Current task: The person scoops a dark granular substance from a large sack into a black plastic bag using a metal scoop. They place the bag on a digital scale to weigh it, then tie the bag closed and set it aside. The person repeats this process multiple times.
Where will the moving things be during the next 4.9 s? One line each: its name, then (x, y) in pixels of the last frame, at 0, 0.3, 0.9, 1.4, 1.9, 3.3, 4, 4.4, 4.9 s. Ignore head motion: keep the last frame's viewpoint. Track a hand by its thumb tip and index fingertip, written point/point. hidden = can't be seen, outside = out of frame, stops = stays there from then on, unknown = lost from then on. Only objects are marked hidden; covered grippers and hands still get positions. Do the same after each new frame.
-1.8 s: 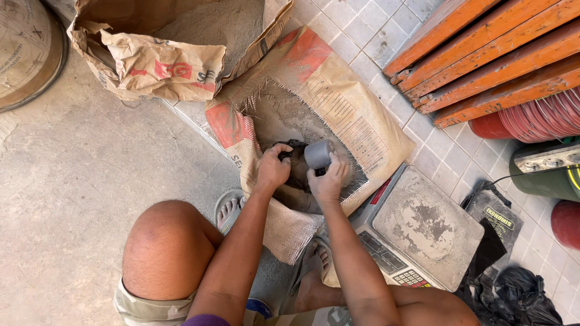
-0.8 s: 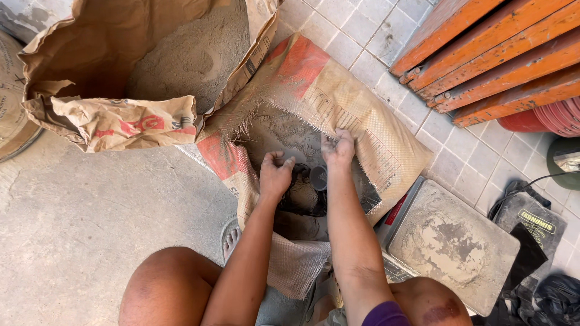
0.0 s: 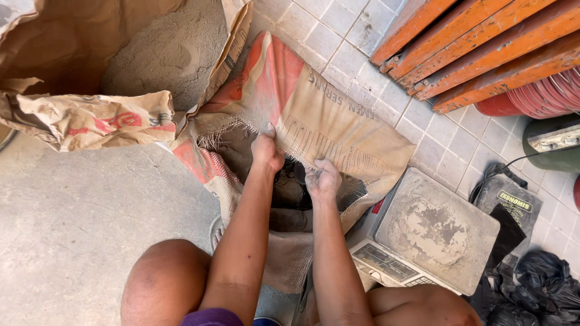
tan and red woven cement sack: (295, 149) (290, 162) (288, 162) (287, 160) (289, 158) (295, 153) (300, 144) (295, 152) (302, 165)
left hand: (277, 127)/(271, 128) (275, 145)/(271, 144) (269, 138)/(261, 143) (271, 137)/(271, 138) (264, 134)/(259, 140) (260, 139)/(258, 146) (288, 107)/(286, 112) (268, 131)/(266, 137) (291, 144)/(284, 131)
right hand: (315, 161)/(326, 151) (311, 173)/(321, 163) (309, 169)/(309, 169) (277, 255)/(277, 247) (283, 193)/(283, 194) (281, 172)/(281, 175) (310, 142)/(308, 146) (286, 181)/(284, 182) (292, 219)/(286, 199)

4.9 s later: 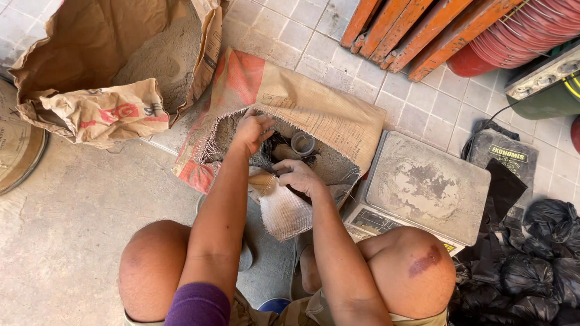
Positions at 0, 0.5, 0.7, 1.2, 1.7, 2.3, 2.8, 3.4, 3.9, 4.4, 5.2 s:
gray cylindrical scoop cup: (303, 143) (304, 149) (296, 148) (288, 148) (283, 159) (313, 159) (318, 160) hidden hidden hidden (280, 148)
open black plastic bag: (283, 150) (279, 151) (278, 151) (271, 150) (272, 152) (284, 155) (277, 160) (270, 165) (270, 170) (279, 167) (278, 186)
left hand: (269, 118)/(264, 109) (275, 161)/(253, 150) (265, 189)/(252, 181) (271, 151)/(255, 152) (261, 161)/(261, 163) (274, 155)/(260, 138) (261, 141)/(263, 145) (257, 147)/(260, 147) (255, 158)/(243, 148) (260, 180)/(254, 169) (306, 219)/(298, 188)
right hand: (279, 183)/(273, 168) (294, 147)/(312, 148) (301, 148)/(307, 148) (283, 157)/(304, 143) (273, 170)/(293, 153) (304, 165)/(332, 153) (282, 173)/(282, 168) (280, 165)/(285, 170) (286, 157)/(291, 151) (300, 157)/(315, 154) (277, 144)/(288, 147)

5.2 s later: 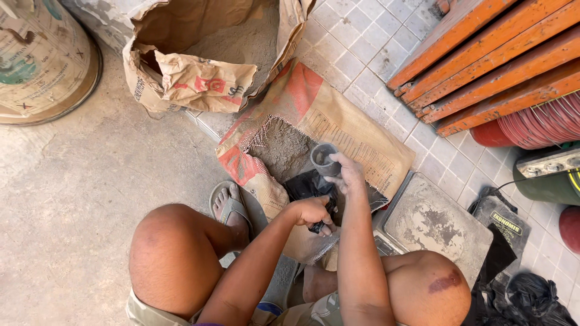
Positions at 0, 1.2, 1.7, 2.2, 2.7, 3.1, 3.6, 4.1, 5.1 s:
gray cylindrical scoop cup: (324, 158) (281, 147) (292, 146) (338, 158) (318, 171) (310, 169) (327, 174) (319, 156) (301, 149)
open black plastic bag: (310, 192) (306, 179) (295, 187) (311, 185) (302, 185) (296, 183) (304, 183) (289, 182) (295, 185)
left hand: (339, 228)/(330, 199) (282, 174)/(283, 177) (286, 168)/(290, 170) (314, 163)/(312, 155) (307, 158)/(303, 150) (298, 161)/(296, 153) (300, 175)/(297, 170) (297, 209)/(296, 210) (291, 174)/(289, 170)
right hand: (329, 154)/(333, 159) (271, 139)/(295, 143) (297, 143)/(301, 146) (352, 162)/(347, 162) (326, 172)/(322, 172) (304, 188)/(311, 164) (328, 175)/(339, 177) (310, 150)/(334, 159) (312, 148)/(312, 149)

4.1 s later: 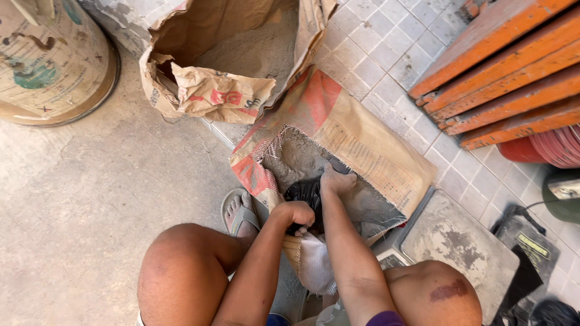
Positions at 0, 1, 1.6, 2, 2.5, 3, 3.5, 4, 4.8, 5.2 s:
gray cylindrical scoop cup: (335, 168) (317, 162) (332, 190) (328, 195) (362, 193) (368, 205) (358, 207) (335, 227) (321, 187) (370, 208)
open black plastic bag: (304, 196) (310, 199) (311, 205) (312, 203) (322, 199) (334, 201) (331, 197) (329, 199) (307, 195) (323, 195)
left hand: (311, 224)/(310, 225) (306, 188)/(304, 183) (312, 178)/(308, 169) (310, 180)/(308, 170) (311, 183)/(308, 173) (328, 189)/(325, 177) (316, 184)/(319, 174) (317, 178)/(319, 168) (306, 185)/(309, 170) (312, 181)/(311, 168)
right hand: (327, 163)/(351, 174) (330, 162)/(329, 163) (345, 197)/(338, 194) (324, 210)/(344, 185) (347, 201)/(379, 191) (357, 205)/(381, 201) (347, 216)/(370, 194) (330, 241)/(336, 221) (323, 202)/(332, 184) (358, 214)/(380, 208)

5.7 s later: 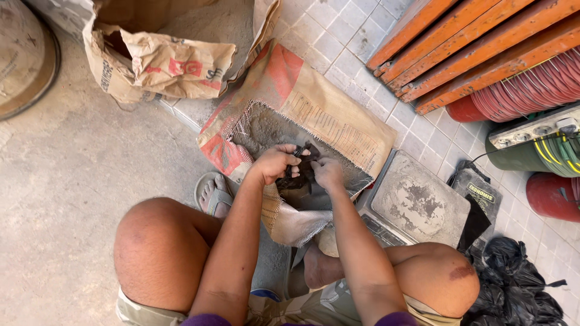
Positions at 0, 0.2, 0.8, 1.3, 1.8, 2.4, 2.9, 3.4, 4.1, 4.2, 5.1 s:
open black plastic bag: (298, 169) (305, 170) (314, 179) (301, 178) (304, 176) (305, 167) (304, 168) (307, 155) (327, 148) (343, 148) (482, 222)
left hand: (299, 159)/(296, 146) (308, 159)/(311, 149) (305, 163)/(309, 158) (289, 166)/(287, 167) (291, 156)/(291, 155) (318, 157)/(312, 147) (328, 145)/(316, 144) (311, 135)/(297, 134) (325, 122)/(321, 119) (352, 126)/(333, 108) (487, 201)/(483, 191)
right hand: (309, 162)/(314, 164) (323, 147)/(324, 158) (343, 152)/(350, 152) (326, 162)/(326, 161) (327, 148)/(333, 147) (325, 146)/(326, 142) (320, 171)/(321, 170) (336, 138)/(333, 139) (354, 130)/(357, 121) (371, 134)/(377, 122) (526, 232)/(541, 231)

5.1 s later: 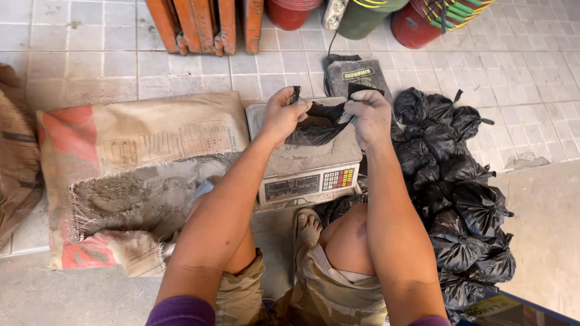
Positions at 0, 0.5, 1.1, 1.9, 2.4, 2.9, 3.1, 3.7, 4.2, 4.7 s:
gray cylindrical scoop cup: (205, 189) (205, 189) (205, 189) (205, 189) (205, 189) (204, 191) (196, 189) (167, 184) (172, 185) (181, 167)
open black plastic bag: (317, 124) (319, 130) (317, 129) (158, 171) (152, 196) (139, 208) (141, 205) (140, 218) (136, 196) (139, 209)
left hand: (308, 103)/(304, 94) (313, 115)/(307, 117) (311, 116)/(312, 122) (116, 151)/(128, 152) (127, 191)/(129, 192) (124, 202)/(129, 202) (117, 207)/(112, 205) (92, 211)/(100, 208) (109, 206)/(117, 206) (103, 203)/(111, 205)
right hand: (344, 107)/(354, 96) (334, 126)/(351, 106) (334, 129)/(345, 121) (170, 128)/(176, 128) (184, 177)/(185, 165) (176, 217)/(192, 196) (192, 186)/(173, 167) (134, 210)/(148, 188) (146, 211)/(154, 187) (150, 183)/(164, 168)

